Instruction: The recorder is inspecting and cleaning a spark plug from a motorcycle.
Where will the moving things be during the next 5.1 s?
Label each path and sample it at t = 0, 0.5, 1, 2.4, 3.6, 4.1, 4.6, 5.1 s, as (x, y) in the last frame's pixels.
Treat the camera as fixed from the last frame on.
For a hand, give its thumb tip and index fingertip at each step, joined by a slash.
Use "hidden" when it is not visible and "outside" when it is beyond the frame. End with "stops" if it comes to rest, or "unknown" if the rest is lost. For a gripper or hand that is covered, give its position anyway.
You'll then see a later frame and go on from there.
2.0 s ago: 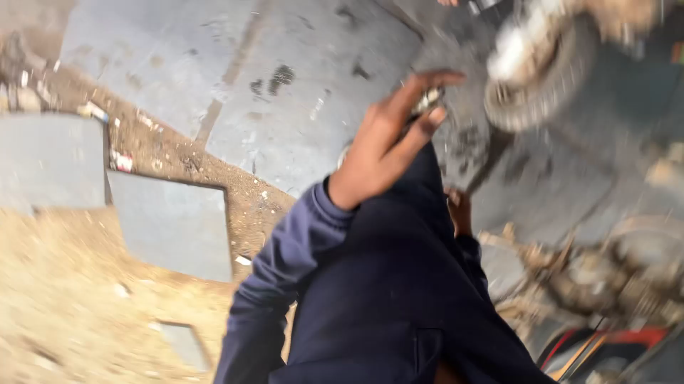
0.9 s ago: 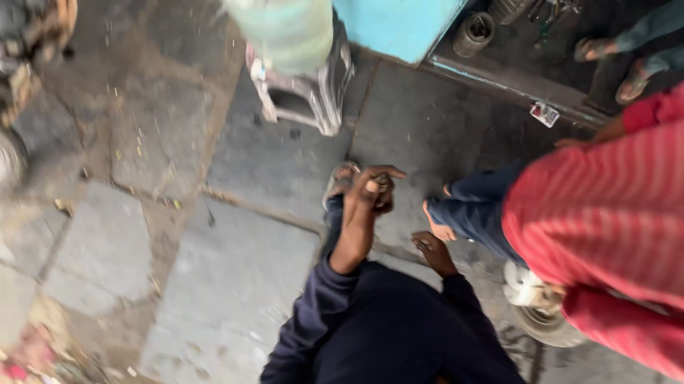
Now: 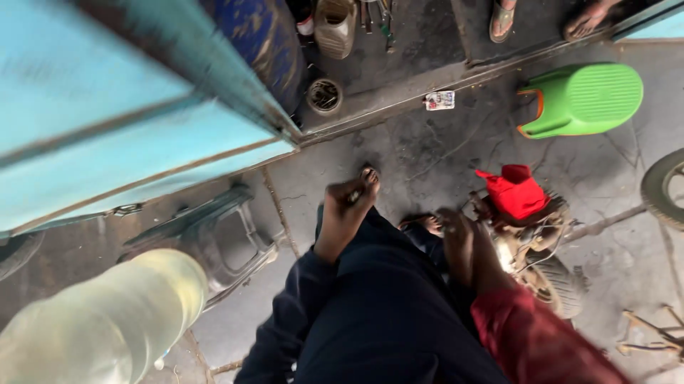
spark plug: (354, 195) hidden hidden outside (163, 307) (162, 344) (167, 362) (174, 379)
long thin metal cable: hidden hidden hidden (454, 24) (218, 222) (220, 283) (231, 313) (262, 311)
left hand: (369, 183)/(357, 204) outside outside outside (182, 317)/(155, 295) (176, 356)/(155, 334) (186, 371)/(153, 352) outside/(164, 367)
right hand: (450, 226)/(447, 211) (511, 119)/(504, 120) (486, 39)/(479, 45) outside (213, 294)/(208, 278) (200, 342)/(188, 333) (209, 360)/(182, 364) (210, 382)/(207, 368)

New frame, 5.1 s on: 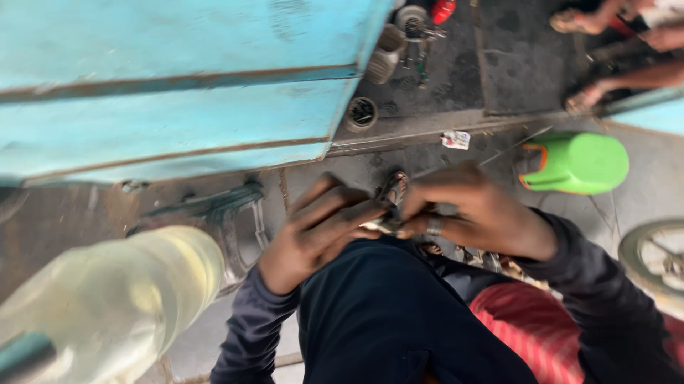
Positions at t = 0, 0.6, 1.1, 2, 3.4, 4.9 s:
spark plug: (377, 225) (388, 221) (391, 215) (401, 196) (402, 181) (386, 190)
long thin metal cable: (494, 158) (493, 195) (518, 195) (528, 199) (415, 223) (551, 178)
left hand: (377, 243)/(383, 206) (382, 228)/(392, 198) (386, 227)/(393, 204) (399, 208)/(405, 187) (389, 175)/(400, 158) (382, 203)/(390, 174)
right hand: (404, 235)/(407, 219) (409, 225)/(398, 227) (416, 219)/(419, 206) (433, 204)/(427, 190) (441, 191)/(420, 180) (439, 197)/(414, 175)

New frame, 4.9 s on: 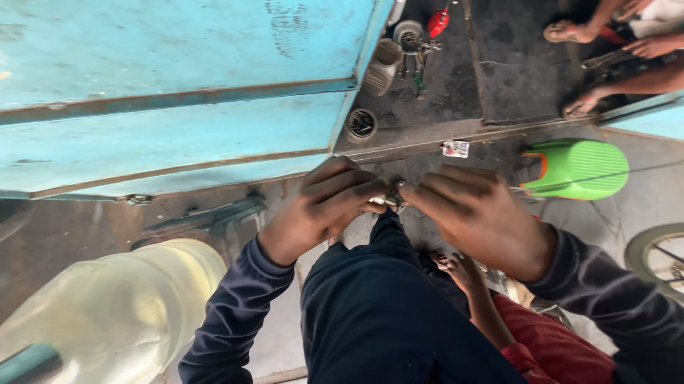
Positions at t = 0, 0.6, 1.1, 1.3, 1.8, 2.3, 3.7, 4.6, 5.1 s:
spark plug: (382, 199) (375, 175) (370, 186) (384, 179) (369, 191) (381, 183) (364, 184) (374, 183) (340, 182)
long thin metal cable: (540, 186) (517, 158) (549, 138) (521, 140) (510, 153) (481, 131) (387, 205) (388, 199) (402, 218)
left hand: (377, 212)/(384, 185) (374, 190)/(373, 164) (379, 199)/(386, 178) (383, 192)/(387, 168) (369, 200)/(381, 181) (370, 193)/(381, 175) (362, 186)/(357, 165) (343, 183)/(361, 165) (348, 191)/(352, 177)
right hand: (433, 206)/(408, 185) (429, 187)/(403, 154) (419, 188)/(410, 175) (426, 177)/(415, 167) (416, 188)/(402, 181) (421, 181)/(401, 172) (388, 190)/(392, 190) (389, 183)/(393, 189) (449, 145)/(446, 152)

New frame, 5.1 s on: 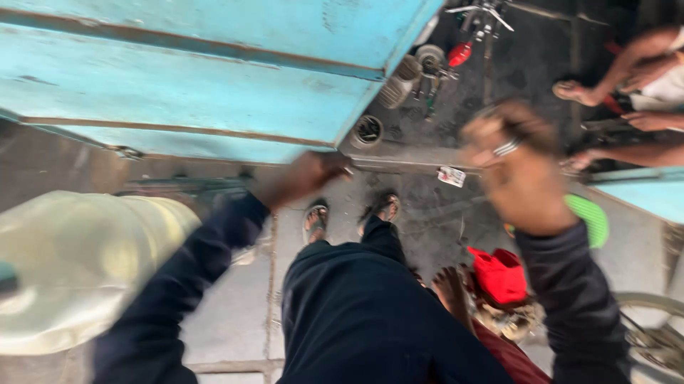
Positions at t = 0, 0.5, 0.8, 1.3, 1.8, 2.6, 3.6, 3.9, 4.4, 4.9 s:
spark plug: (348, 170) (372, 171) (376, 179) (377, 184) (380, 186) (385, 163) (377, 30) (374, 29) stops
long thin metal cable: (406, 210) (418, 231) (418, 239) (518, 240) (504, 207) (511, 200) (461, 111) (460, 114) (454, 108) (395, 18)
left hand: (355, 180)/(361, 167) (368, 178)/(380, 168) (374, 191)/(382, 178) (378, 200)/(380, 186) (382, 203)/(381, 193) (383, 175)/(387, 165) (379, 43)/(376, 37) (376, 41)/(373, 40) (374, 42)/(368, 40) (366, 42)/(369, 27)
right hand: (466, 143)/(461, 151) (401, 178)/(402, 171) (395, 179)/(404, 175) (396, 183)/(408, 179) (398, 184)/(411, 181) (414, 160)/(413, 157) (397, 35)/(389, 19) (399, 39)/(386, 18) (397, 33)/(385, 15) (408, 37)/(397, 13)

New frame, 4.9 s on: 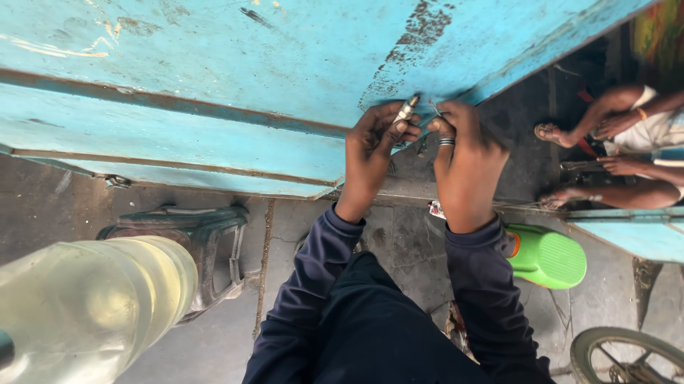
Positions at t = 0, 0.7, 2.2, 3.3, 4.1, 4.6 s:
spark plug: (406, 110) (408, 108) (414, 109) (412, 108) (418, 105) (420, 104)
long thin metal cable: (438, 111) (486, 177) (434, 98) (531, 160) (547, 138) (536, 151)
left hand: (402, 122)/(405, 108) (406, 120)/(401, 117) (412, 123)/(404, 121) (410, 122)/(408, 117) (415, 116)/(409, 114) (416, 114)/(412, 109)
right hand: (447, 127)/(441, 109) (432, 106)/(439, 102) (428, 105)/(440, 110) (451, 119)/(441, 93) (451, 113)/(444, 91) (445, 119)/(443, 93)

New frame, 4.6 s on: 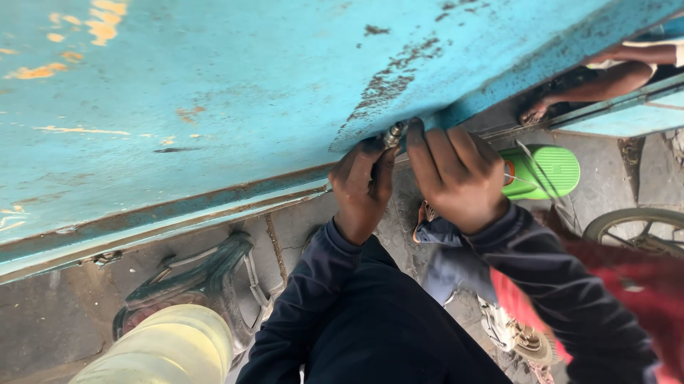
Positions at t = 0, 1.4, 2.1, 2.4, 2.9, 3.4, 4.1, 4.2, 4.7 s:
spark plug: (392, 137) (385, 132) (329, 162) (342, 154) (341, 156) (347, 175) (387, 252) (385, 248) (365, 239)
long thin metal cable: (538, 171) (523, 175) (493, 175) (478, 176) (472, 205) (480, 190) (552, 264) (545, 266) (532, 270)
left hand: (391, 148)/(386, 146) (366, 156)/(367, 147) (336, 171)/(321, 174) (347, 162)/(332, 164) (352, 158)/(335, 161) (355, 186)/(346, 165) (386, 257)/(369, 261) (379, 252)/(369, 259) (374, 251)/(360, 241)
right hand: (426, 150)/(416, 127) (409, 158)/(402, 151) (470, 180)/(468, 168) (373, 161)/(376, 154) (372, 148)/(371, 148) (378, 172)/(376, 171) (441, 246)/(422, 242) (425, 249)/(416, 247) (407, 232)/(401, 228)

